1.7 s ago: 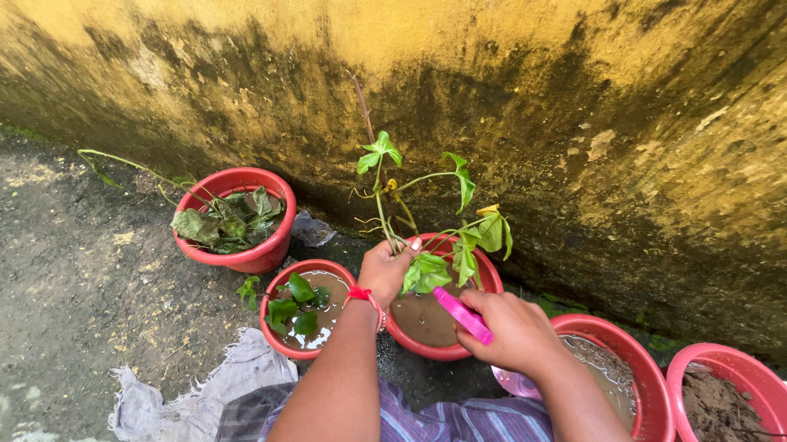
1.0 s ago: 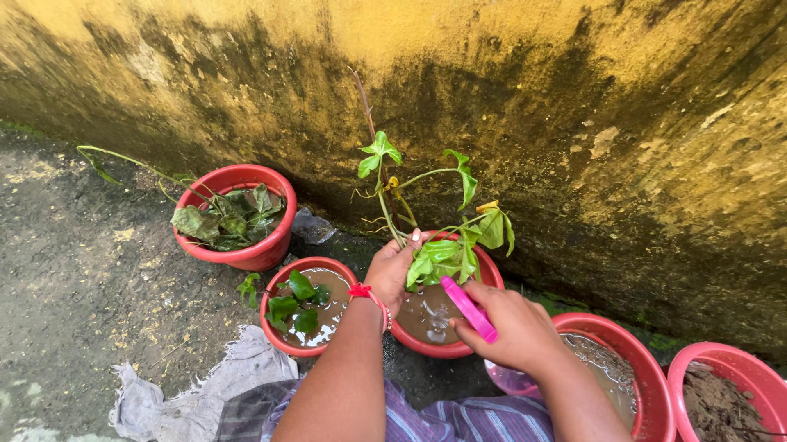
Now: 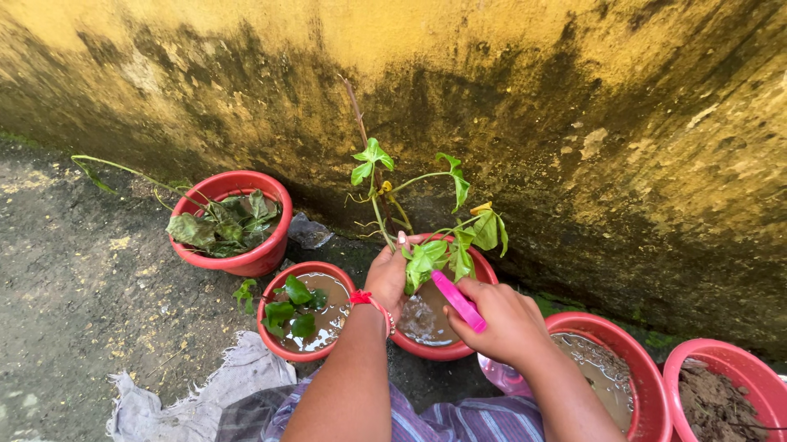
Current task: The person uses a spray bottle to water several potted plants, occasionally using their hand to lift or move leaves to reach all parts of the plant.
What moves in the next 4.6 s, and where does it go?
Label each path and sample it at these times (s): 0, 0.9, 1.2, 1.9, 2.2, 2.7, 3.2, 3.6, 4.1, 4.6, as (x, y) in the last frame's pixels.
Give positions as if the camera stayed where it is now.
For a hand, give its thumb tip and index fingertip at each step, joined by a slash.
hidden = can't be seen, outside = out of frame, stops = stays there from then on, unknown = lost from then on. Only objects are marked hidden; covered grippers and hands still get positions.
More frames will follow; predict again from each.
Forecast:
left hand: (404, 232)/(425, 237) (398, 233)/(414, 238) (398, 235)/(416, 240) (391, 232)/(411, 234) (388, 232)/(406, 232) (387, 232)/(405, 233) (386, 229)/(402, 229) (395, 227)/(411, 228) (402, 226)/(425, 228) (407, 230)/(424, 227)

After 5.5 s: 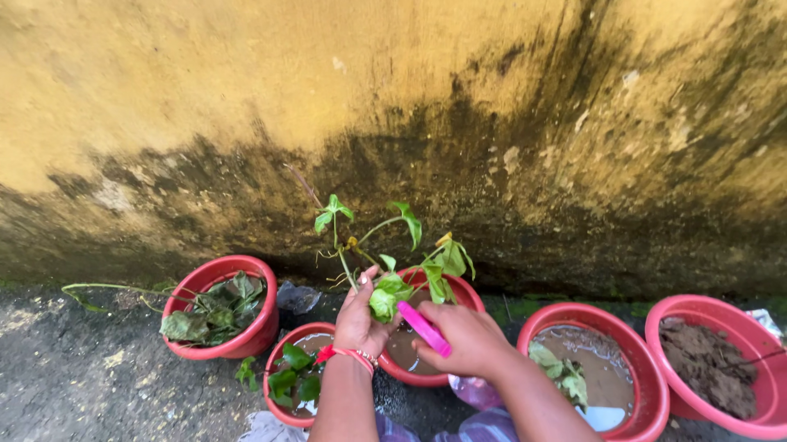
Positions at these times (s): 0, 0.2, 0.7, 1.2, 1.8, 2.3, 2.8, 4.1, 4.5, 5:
pink spray bottle: (448, 355) (451, 355) (449, 352) (457, 343) (455, 348) (459, 334) (457, 335) stops
left hand: (365, 277)/(375, 267) (369, 279)/(381, 267) (373, 277)/(386, 268) (366, 274)/(380, 268) (361, 280)/(360, 279) (389, 235)/(356, 227) (367, 232)/(364, 231) (397, 254)/(402, 237) (386, 250)/(383, 226) (397, 257)/(397, 232)
right hand: (416, 349)/(425, 324) (425, 349)/(427, 324) (423, 339)/(424, 321) (427, 325)/(438, 312) (421, 333)/(430, 314) (426, 311)/(438, 288) (423, 318)/(437, 299) (415, 321)/(431, 298) (416, 319)/(432, 307) (415, 315)/(430, 294)

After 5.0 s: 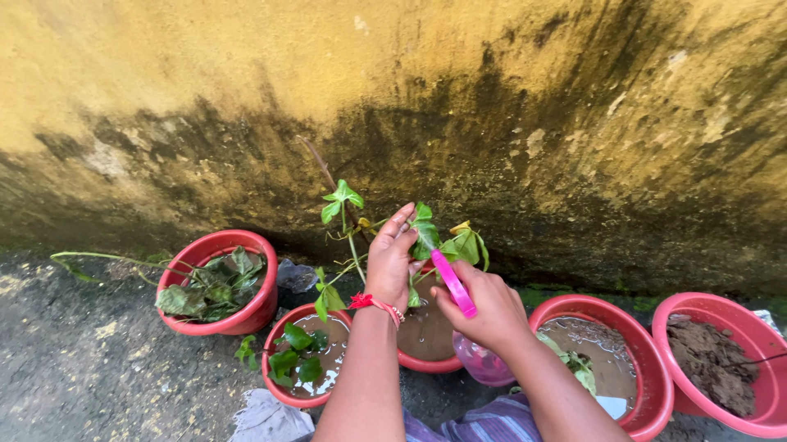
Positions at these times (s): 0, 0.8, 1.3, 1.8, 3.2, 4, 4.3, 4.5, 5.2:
pink spray bottle: (471, 318) (469, 315) (466, 321) (469, 322) (456, 325) (447, 319) (446, 325) (438, 340) (346, 400)
left hand: (414, 233)/(414, 207) (400, 227)/(401, 203) (407, 229)/(409, 206) (404, 229)/(403, 206) (300, 215)/(323, 208) (336, 211)/(360, 193) (314, 211)/(334, 199) (277, 239)/(290, 229) (263, 376)/(265, 372)
right hand: (433, 294)/(448, 273) (431, 295)/(448, 278) (430, 303)/(444, 275) (432, 300)/(442, 277) (418, 312)/(426, 291) (410, 307)/(421, 291) (408, 314)/(417, 297) (400, 335)/(409, 314) (318, 421)/(322, 386)

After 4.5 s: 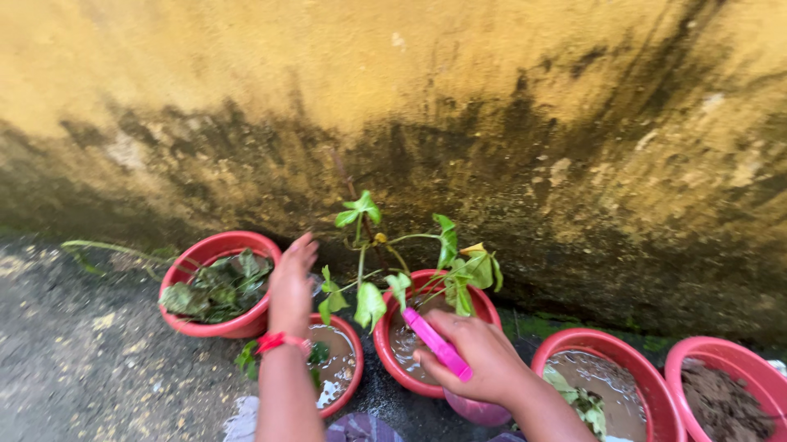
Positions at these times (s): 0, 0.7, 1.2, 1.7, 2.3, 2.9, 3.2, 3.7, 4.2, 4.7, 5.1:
pink spray bottle: (457, 367) (352, 420) (360, 408) (362, 409) (366, 403) (351, 401) (346, 394) (348, 394) (350, 389) (362, 390) (361, 391)
small dark-green leafy plant: (307, 360) (307, 360) (288, 367) (295, 365) (287, 365) (290, 360) (279, 357) (289, 358) (292, 360) (282, 365) (281, 366)
left hand: (295, 245)/(308, 235) (262, 382)/(264, 379) (290, 377)/(283, 368) (309, 401)/(291, 390) (309, 392)/(286, 371) (296, 379)/(269, 366) (301, 365)/(278, 346) (297, 372)/(298, 348) (301, 373)/(302, 356) (288, 365)/(289, 362) (270, 370)/(281, 365)
right hand: (418, 358)/(428, 336) (321, 439)/(328, 402) (332, 421)/(337, 390) (344, 424)/(346, 396) (347, 419)/(351, 390) (328, 406)/(333, 382) (326, 394)/(331, 377) (324, 397)/(330, 375) (327, 389)/(333, 368) (338, 393)/(347, 375) (333, 399)/(342, 375)

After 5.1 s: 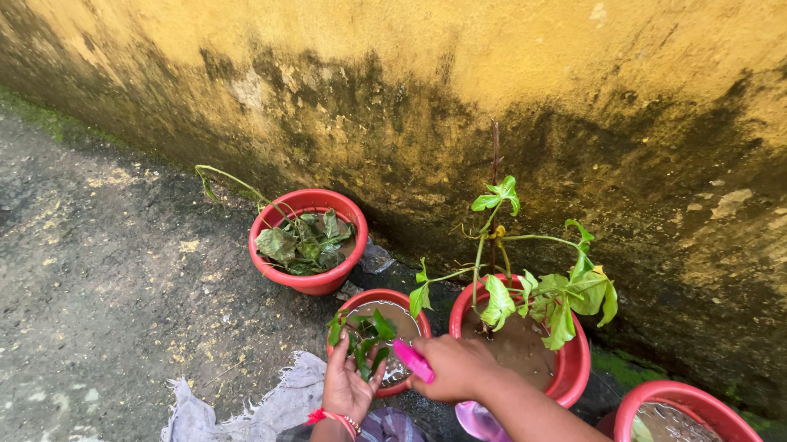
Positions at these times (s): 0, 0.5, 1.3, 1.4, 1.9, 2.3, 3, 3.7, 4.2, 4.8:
left hand: (343, 335)/(349, 332) (341, 331)/(358, 322) (354, 335)/(351, 327) (358, 338)/(353, 327) (355, 335)/(351, 323) (354, 334)/(351, 321) (349, 325)/(362, 325) stops
right hand: (414, 387)/(423, 363) (410, 387)/(421, 364) (415, 375)/(424, 363) (416, 376)/(424, 364) (418, 372)/(423, 362) (414, 392)/(420, 365) (418, 399)/(425, 376) (409, 390)/(416, 368) (413, 377)/(420, 358) (409, 372)/(419, 346)

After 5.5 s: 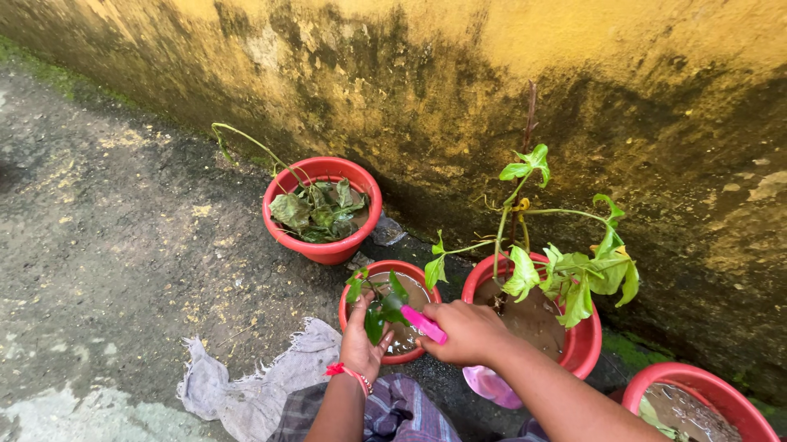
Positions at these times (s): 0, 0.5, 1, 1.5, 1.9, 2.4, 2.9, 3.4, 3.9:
pink spray bottle: (454, 352) (463, 361) (451, 347) (452, 349) (467, 372) (484, 367) (541, 380) (684, 421) outside
left hand: (357, 298)/(373, 293) (354, 296)/(369, 294) (359, 298)/(374, 294) (367, 304)/(379, 298) (362, 304)/(375, 299) (362, 308)/(371, 303) (379, 317)/(377, 319) (554, 293)/(552, 293) (730, 357)/(709, 377)
right hand: (422, 344)/(429, 328) (429, 359)/(436, 340) (419, 341)/(425, 320) (417, 342)/(425, 320) (426, 376)/(434, 350) (447, 363)/(455, 342) (501, 367)/(508, 345) (633, 375)/(653, 357) outside

